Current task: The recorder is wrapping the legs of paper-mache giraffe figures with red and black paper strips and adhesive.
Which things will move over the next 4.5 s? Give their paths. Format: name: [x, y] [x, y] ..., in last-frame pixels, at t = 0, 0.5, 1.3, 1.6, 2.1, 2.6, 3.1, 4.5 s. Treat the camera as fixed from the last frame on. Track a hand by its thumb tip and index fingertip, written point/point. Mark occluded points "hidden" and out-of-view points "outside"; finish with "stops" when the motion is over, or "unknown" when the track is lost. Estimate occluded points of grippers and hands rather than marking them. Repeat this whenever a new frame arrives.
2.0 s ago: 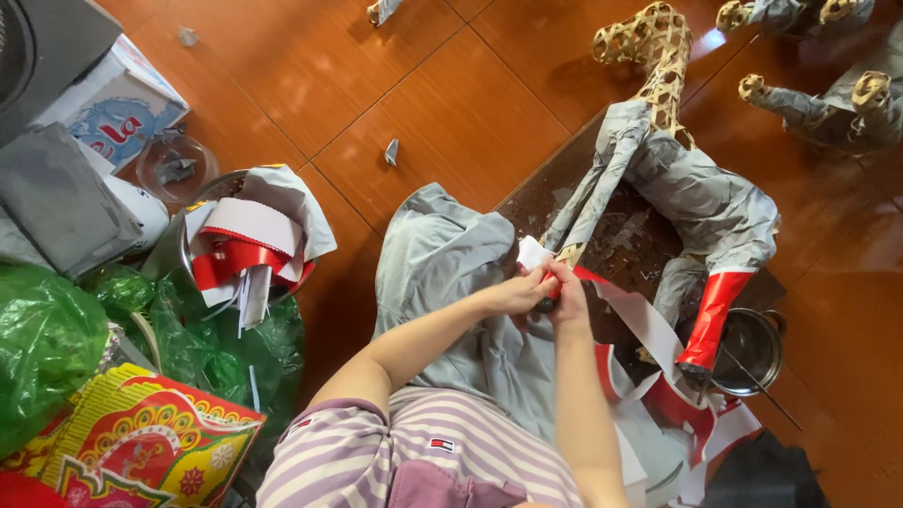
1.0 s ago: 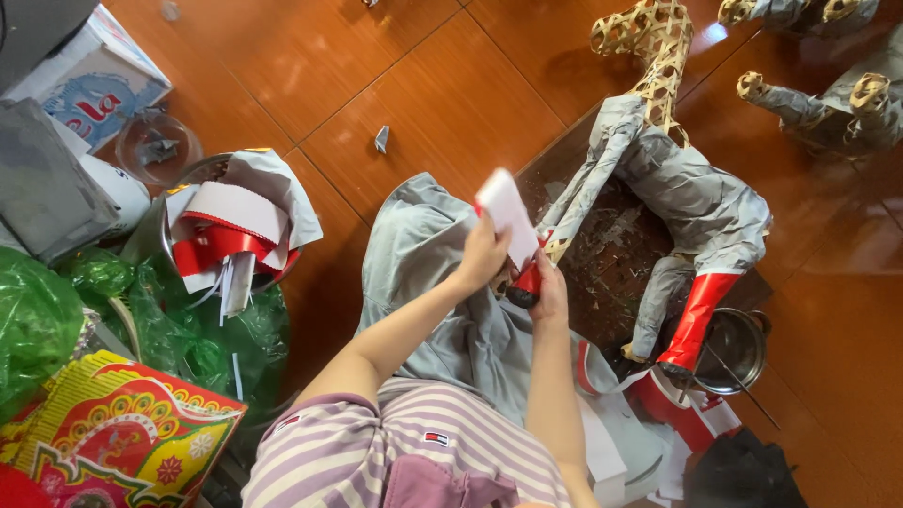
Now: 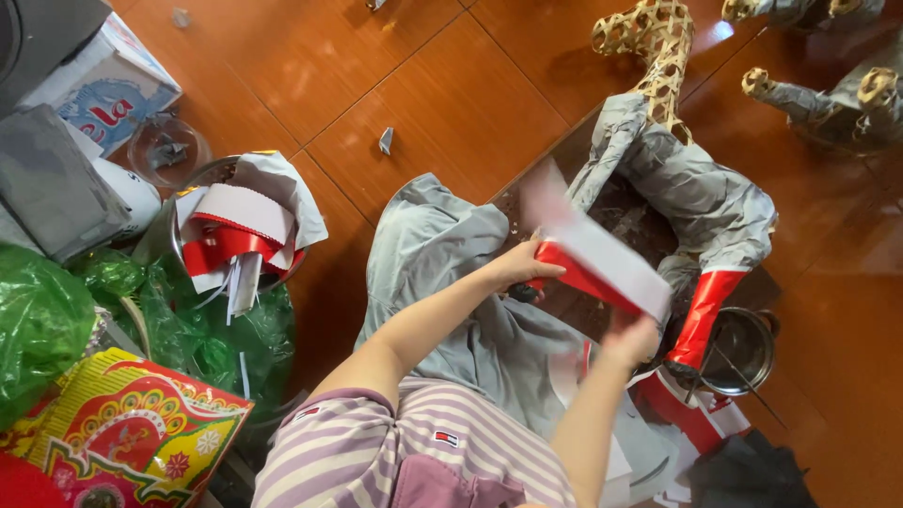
paper-mache giraffe figure on bamboo frame: [680, 179] [683, 191] [691, 180] [693, 186] [690, 184] [688, 192] [694, 185] [724, 212]
red paper strip with white back: [593, 261] [584, 252] [581, 160] [581, 250] [609, 274] [544, 236] [538, 212] [570, 225]
left hand: [564, 271]/[561, 261] [562, 277]/[557, 259] [631, 235]/[667, 215] [567, 249]/[563, 210] [569, 260]/[557, 226] [576, 286]/[567, 229] [586, 159]/[594, 104] [580, 250]/[578, 181]
right hand: [653, 301]/[647, 293] [563, 241]/[549, 250] [578, 251]/[587, 239] [582, 254]/[575, 249] [638, 302]/[609, 300] [579, 223]/[560, 226] [578, 216]/[561, 210] [599, 206]/[576, 204]

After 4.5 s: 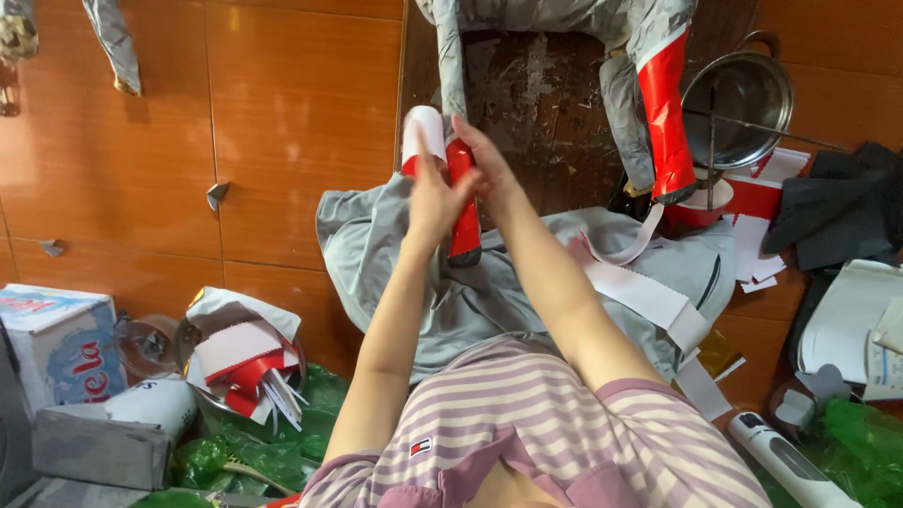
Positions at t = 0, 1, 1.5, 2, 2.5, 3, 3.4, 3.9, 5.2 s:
paper-mache giraffe figure on bamboo frame: [557, 8] [540, 2] outside [493, 22] [484, 16] [483, 8] [516, 4] outside outside
red paper strip with white back: [444, 158] [450, 144] [430, 121] [448, 150] [448, 149] [449, 142] [454, 143] [458, 151] [452, 125]
thin dark glue stick: [711, 148] [711, 148] [711, 148] [680, 139] [671, 149] [654, 152] [670, 151] [703, 150] [703, 150]
left hand: [472, 170]/[408, 120] [454, 138]/[420, 102] [405, 99]/[339, 68] [420, 82]/[421, 69] [412, 76]/[417, 67] [407, 69]/[411, 58] [429, 87]/[428, 51] [438, 99]/[431, 55] [409, 62]/[431, 56]
right hand: [453, 116]/[436, 131] [454, 112]/[448, 125] [437, 86]/[422, 92] [674, 131]/[687, 130] [675, 156]/[681, 136] [694, 161]/[690, 151] [586, 168]/[591, 146] [510, 138]/[505, 125] [464, 102]/[463, 119]

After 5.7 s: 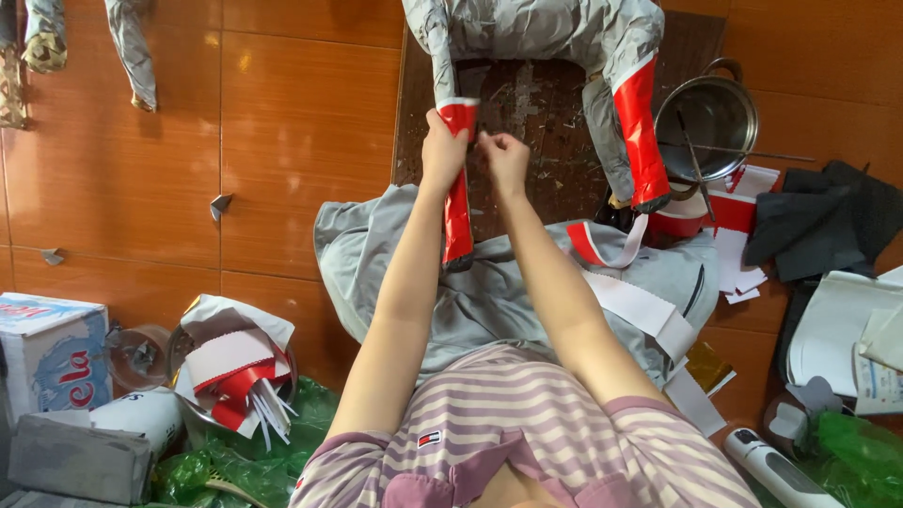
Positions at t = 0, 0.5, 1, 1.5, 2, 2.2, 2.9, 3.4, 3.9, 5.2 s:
paper-mache giraffe figure on bamboo frame: [536, 25] [537, 19] [531, 22] [535, 14] [529, 33] [524, 41] [481, 53] [429, 94] [500, 85] [298, 147]
red paper strip with white back: [457, 162] [459, 166] [463, 203] [467, 167] [469, 171] [468, 171] [473, 109] [455, 175] stops
black paper piece: [811, 223] [811, 223] [811, 223] [811, 223] [811, 223] [811, 223] [811, 223] [811, 223] [824, 266] [556, 224]
left hand: [466, 125]/[440, 110] [477, 156]/[440, 110] [483, 131]/[450, 89] [454, 81]/[460, 76] [478, 112]/[455, 90] [475, 102]/[416, 68] [343, 238]/[387, 184] [412, 176]/[417, 162] [438, 189]/[436, 168] [517, 252]/[533, 262]
right hand: [481, 132]/[478, 143] [456, 106]/[453, 111] [463, 101]/[439, 107] [480, 203]/[452, 196] [454, 220]/[451, 197] [462, 211]/[461, 199] [521, 192]/[484, 181] [712, 271]/[714, 270] [735, 275]/[766, 261] [569, 274]/[562, 261]

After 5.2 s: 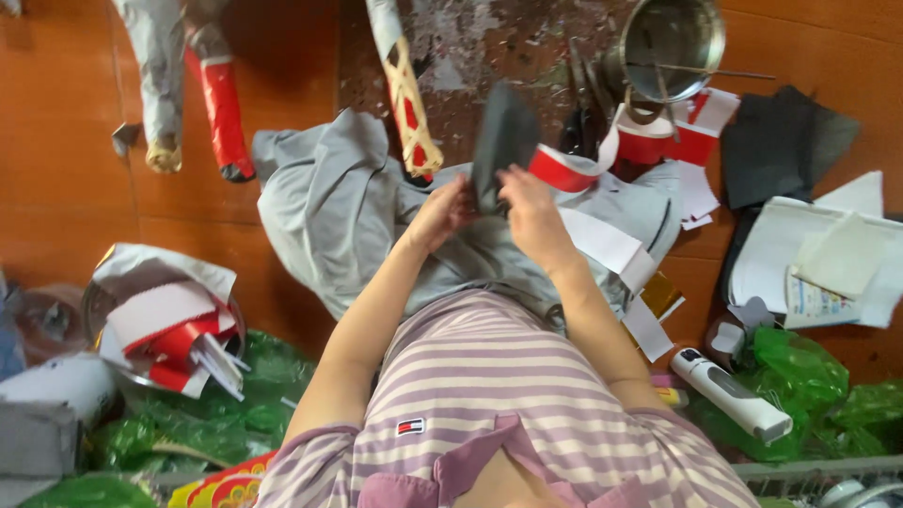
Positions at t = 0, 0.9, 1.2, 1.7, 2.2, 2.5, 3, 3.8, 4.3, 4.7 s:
paper-mache giraffe figure on bamboo frame: [148, 42] [148, 42] [148, 42] [148, 42] outside outside outside [344, 27] [399, 23] outside
black paper piece: [502, 144] [428, 174] [422, 165] [392, 164] [379, 137] [394, 131] [395, 133] [421, 121] [415, 128] [417, 138]
red paper strip with white back: [567, 169] [567, 169] [567, 169] [567, 169] [567, 169] [567, 169] [567, 169] [567, 169] [567, 169] [583, 151]
left hand: [461, 178]/[478, 189] [394, 165]/[418, 166] [396, 152]/[420, 154] [412, 166]/[418, 146] [394, 122]/[392, 114] [408, 115]/[380, 98] [422, 129]/[415, 104] [419, 102]/[415, 84] [423, 121]/[429, 106] [421, 105]/[422, 101]
right hand: [516, 201]/[508, 187] [469, 170]/[464, 154] [462, 208]/[452, 155] [417, 139]/[425, 130] [398, 121]/[404, 115] [411, 116]/[412, 116] [421, 96]/[420, 111] [428, 121]/[436, 111] [426, 124]/[426, 116] [516, 130]/[523, 101]

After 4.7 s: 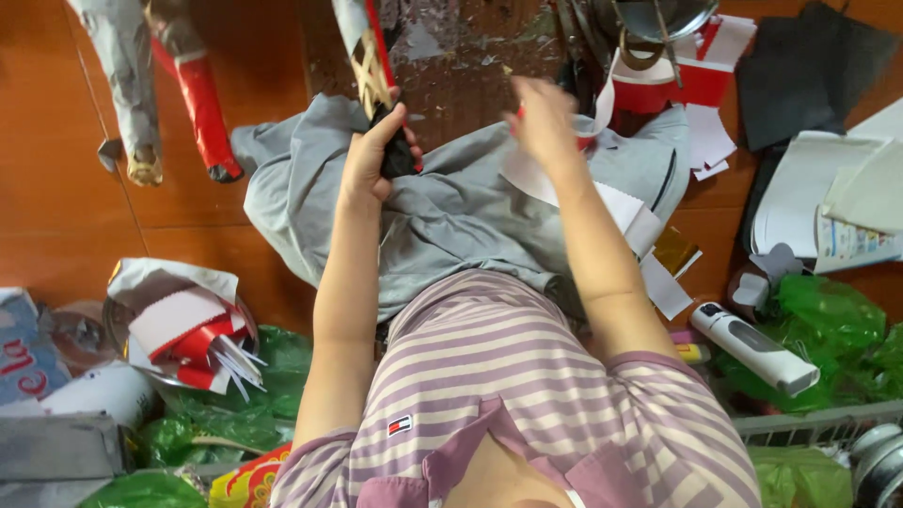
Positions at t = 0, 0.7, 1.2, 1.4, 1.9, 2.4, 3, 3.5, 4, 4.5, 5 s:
paper-mache giraffe figure on bamboo frame: [127, 28] outside outside outside outside [131, 6] [132, 19] [139, 26] [145, 39] stops
black paper piece: [395, 148] [389, 149] [398, 154] [400, 150] [405, 132] [400, 130] [395, 127] [409, 144] [410, 146] [410, 146] [415, 138]
red paper strip with white back: [581, 130] [579, 49] [572, 35] [583, 17] [518, 82] [489, 112] [455, 74] [431, 96] [423, 107] [428, 104] [433, 97]
red paper strip with white back: [646, 87] [591, 75] [602, 72] [602, 61] [608, 73] [540, 41] [532, 66] stops
left hand: [399, 105]/[400, 98] [398, 108]/[402, 113] [398, 104]/[405, 97] [400, 103]/[408, 99] [421, 113]/[417, 88] [418, 119]/[411, 90] [403, 95]/[398, 79] [404, 94]/[402, 72] [332, 96]/[360, 100] [375, 106]/[381, 106] [413, 130]/[387, 98]
right hand: [506, 117]/[510, 85] outside outside outside [459, 100]/[467, 98] [564, 19]/[565, 16] [472, 65]/[455, 67] [450, 107]/[445, 110] stops

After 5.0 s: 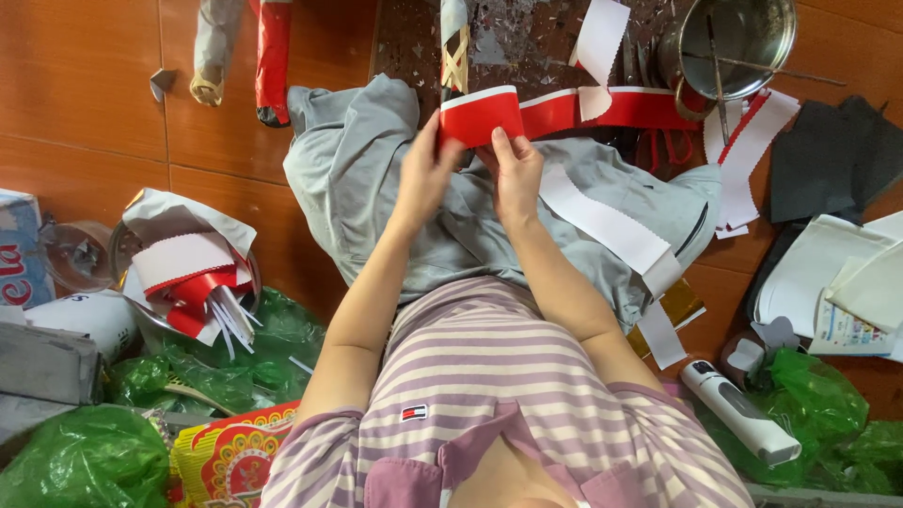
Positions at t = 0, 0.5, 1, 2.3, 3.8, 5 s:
paper-mache giraffe figure on bamboo frame: [226, 17] [224, 19] [233, 11] outside outside outside
black paper piece: [460, 152] [461, 159] [471, 162] [460, 168] [450, 182] [450, 182]
red paper strip with white back: [483, 116] [478, 122] [509, 118] [494, 103] [464, 100] [491, 86]
left hand: [460, 143]/[440, 109] [473, 139]/[461, 116] [461, 123]/[465, 104] [472, 121]/[438, 85] [436, 119]/[436, 112] [469, 107]/[438, 75]
right hand: [499, 129]/[490, 130] [499, 134]/[489, 135] [446, 97]/[451, 120] [490, 109]/[483, 117] [462, 72]/[430, 82] [580, 88]/[571, 83]

